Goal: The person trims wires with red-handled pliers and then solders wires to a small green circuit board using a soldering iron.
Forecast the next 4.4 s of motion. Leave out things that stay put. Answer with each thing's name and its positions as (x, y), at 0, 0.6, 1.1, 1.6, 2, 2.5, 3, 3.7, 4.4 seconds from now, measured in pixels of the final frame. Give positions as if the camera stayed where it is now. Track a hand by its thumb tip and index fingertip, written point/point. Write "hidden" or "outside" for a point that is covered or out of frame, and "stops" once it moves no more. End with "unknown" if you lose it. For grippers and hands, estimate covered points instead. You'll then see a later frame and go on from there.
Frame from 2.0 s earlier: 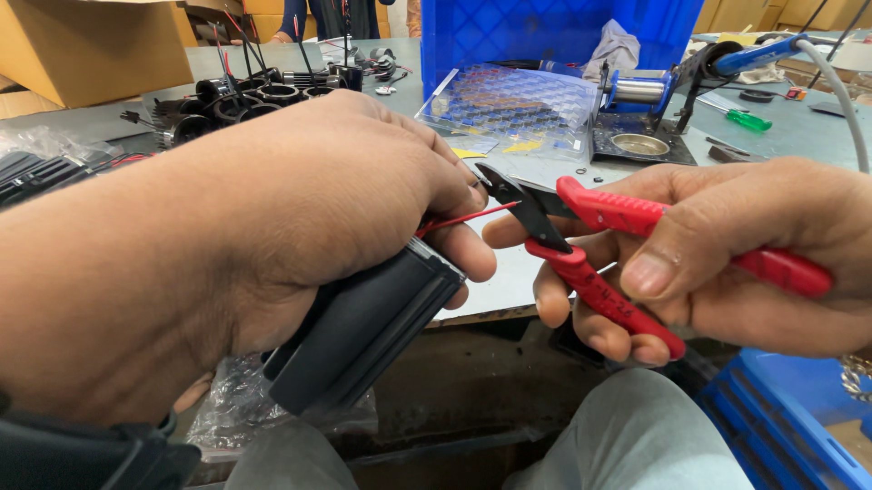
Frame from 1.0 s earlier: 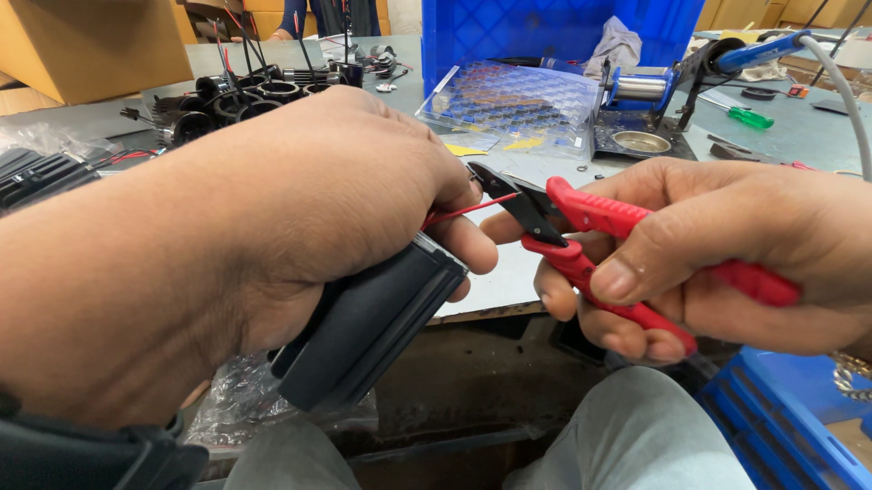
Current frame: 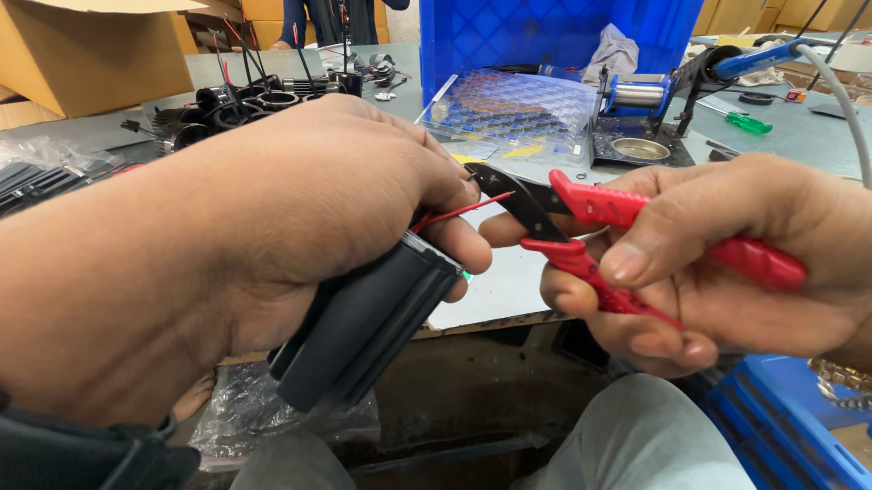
small red-handled cutting pliers: (589, 238) (649, 149) (599, 190) (628, 201) stops
black finned housing with wires: (362, 323) (311, 279) (347, 199) (377, 259) (265, 255) (273, 270) (291, 263) (298, 258) (301, 258)
left hand: (463, 182)/(473, 213) (376, 146)/(389, 178) (376, 202)/(358, 196) (411, 225)/(405, 227) (406, 257)/(405, 232) (410, 266)/(420, 258) (421, 270)/(416, 265) stops
right hand: (634, 261)/(515, 240) (613, 171)/(614, 142) (563, 206)/(566, 168) (445, 243)/(433, 197) (481, 272)/(472, 254) (476, 273)/(466, 267) stops

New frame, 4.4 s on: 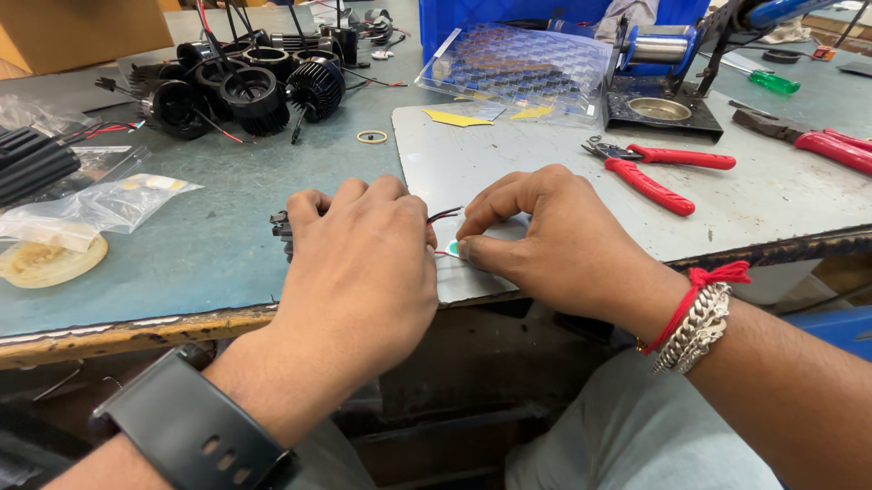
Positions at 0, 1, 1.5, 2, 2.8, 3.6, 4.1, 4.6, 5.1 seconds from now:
blue soldering iron: (770, 12) (770, 12) (770, 12) (770, 12) (806, 8) (610, 92) (586, 90) (696, 74) (675, 138)
right hand: (470, 248)/(469, 240) (470, 246)/(468, 240) (470, 246)/(468, 238) (671, 63)/(667, 69) (817, 27)/(845, 17) (621, 83)/(618, 73) (601, 80)/(599, 68) (780, 56)/(747, 46) (753, 118)/(721, 113)

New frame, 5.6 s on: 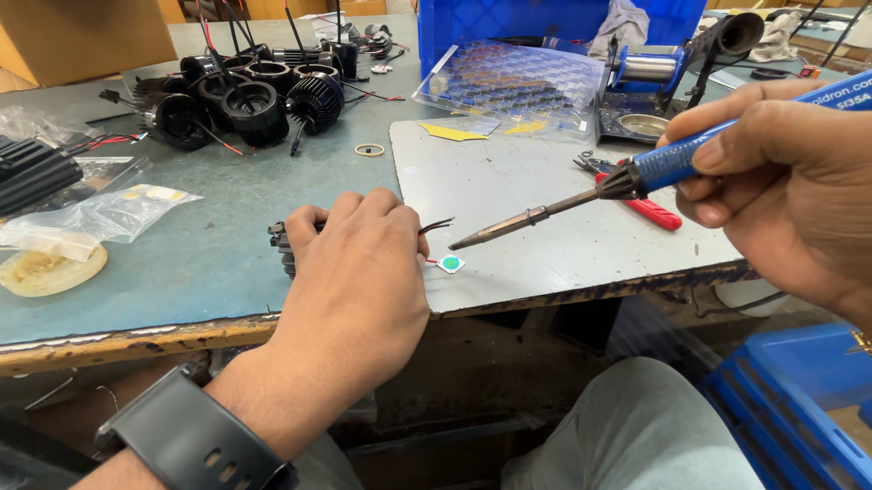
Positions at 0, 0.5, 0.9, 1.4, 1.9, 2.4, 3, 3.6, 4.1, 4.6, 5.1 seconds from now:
blue soldering iron: (654, 169) (647, 173) (641, 173) (632, 175) (637, 170) (628, 177) (626, 172) (624, 169) (623, 169) (619, 177) (624, 171)
right hand: (722, 149)/(688, 144) (706, 151)/(676, 147) (700, 154)/(670, 152) (686, 156)/(661, 153) (693, 153)/(667, 143) (690, 161)/(662, 146) (684, 156)/(659, 139) (678, 151)/(660, 138) (690, 160)/(659, 133) (678, 166)/(651, 143) (684, 152)/(661, 138)

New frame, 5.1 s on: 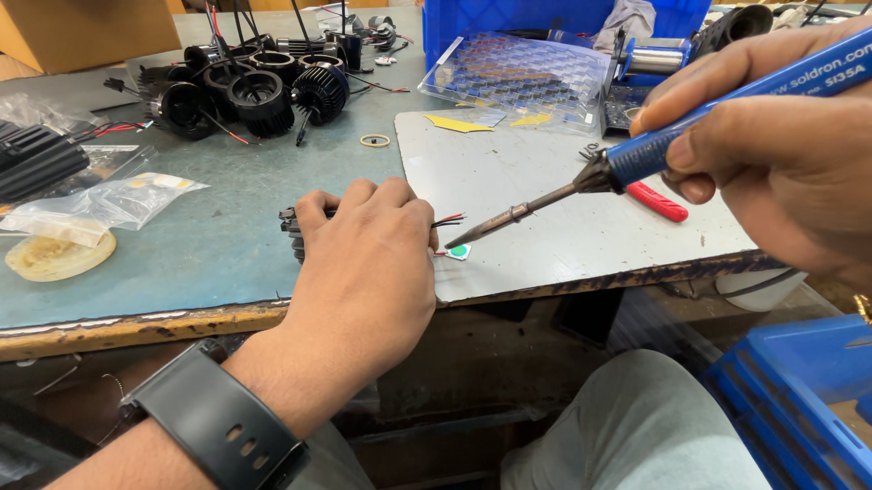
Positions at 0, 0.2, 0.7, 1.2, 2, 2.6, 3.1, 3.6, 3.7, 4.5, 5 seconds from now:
black finned housing with wires: (293, 231) (291, 233) (293, 232) (291, 234) (271, 231) (264, 229) (268, 232) (381, 226) (383, 228) (301, 220) (304, 221)
small green and white circuit board: (459, 252) (459, 252) (459, 252) (459, 252) (459, 252) (434, 229) (455, 239) stops
blue soldering iron: (631, 161) (624, 166) (627, 160) (631, 145) (614, 59) (437, 143) (547, 104) (761, 28) (802, 22) (850, 12) (742, 85)
left hand: (406, 253)/(424, 252) (400, 258)/(424, 249) (404, 256)/(420, 253) (408, 257)/(415, 249) (403, 237)/(405, 238) (407, 239)/(402, 236) (404, 235)/(398, 236) (406, 244)/(398, 235) (409, 246)/(398, 235) (413, 239)/(407, 241) (417, 238)/(418, 235)
right hand: (691, 143)/(668, 128) (685, 154)/(654, 132) (688, 145)/(666, 129) (689, 129)/(667, 112) (650, 53)/(641, 20) (432, 214)/(408, 133) (497, 181)/(514, 93) (783, 63)/(781, 9) (843, 57)/(818, 4) outside/(852, 71) (809, 102)/(808, 62)

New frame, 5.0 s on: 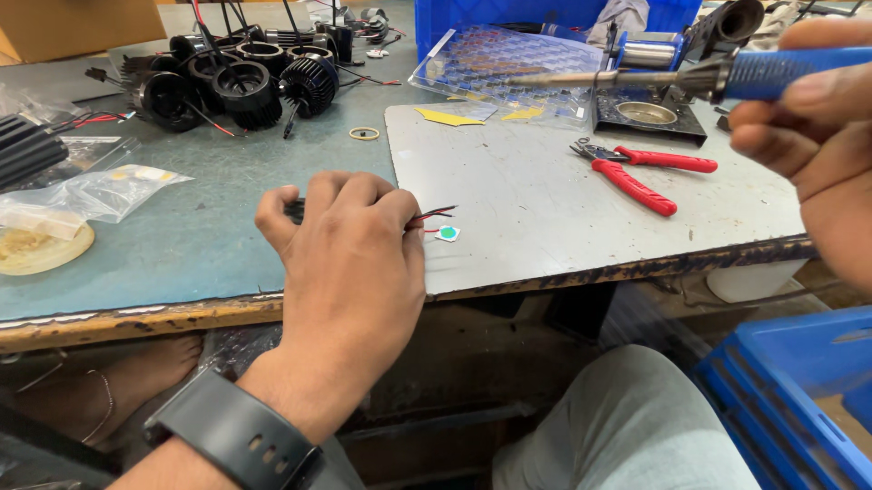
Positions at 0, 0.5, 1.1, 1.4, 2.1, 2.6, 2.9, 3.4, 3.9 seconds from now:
black finned housing with wires: (294, 211) (303, 200) (310, 194) stops
blue soldering iron: (747, 76) (724, 92) (699, 120) (692, 110) (668, 121) (639, 135) (632, 138) (627, 142) (630, 131)
left hand: (412, 230)/(412, 227) (429, 229)/(417, 227) (424, 230)/(421, 229) (419, 228)/(421, 231) (416, 226)/(415, 231) (415, 232)/(417, 231) stops
right hand: (814, 94)/(815, 53) (769, 101)/(771, 78) (747, 127)/(733, 98) (741, 129)/(716, 97) (720, 122)/(689, 107) (692, 138)/(664, 113) (680, 142)/(656, 117) (674, 150)/(648, 117) (678, 142)/(642, 101)

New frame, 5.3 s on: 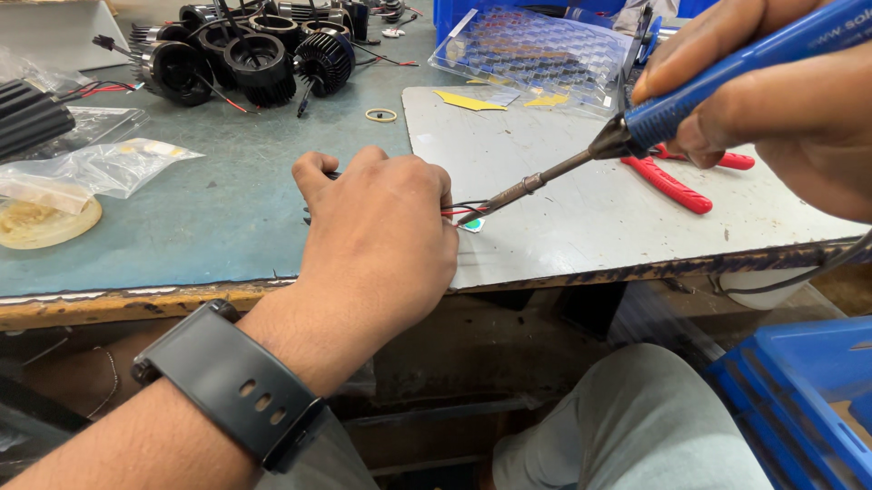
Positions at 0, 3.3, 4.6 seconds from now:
blue soldering iron: (651, 122) (764, 71) (788, 71)
right hand: (707, 135)/(669, 90) (808, 82)/(801, 46) (844, 79)/(833, 43)

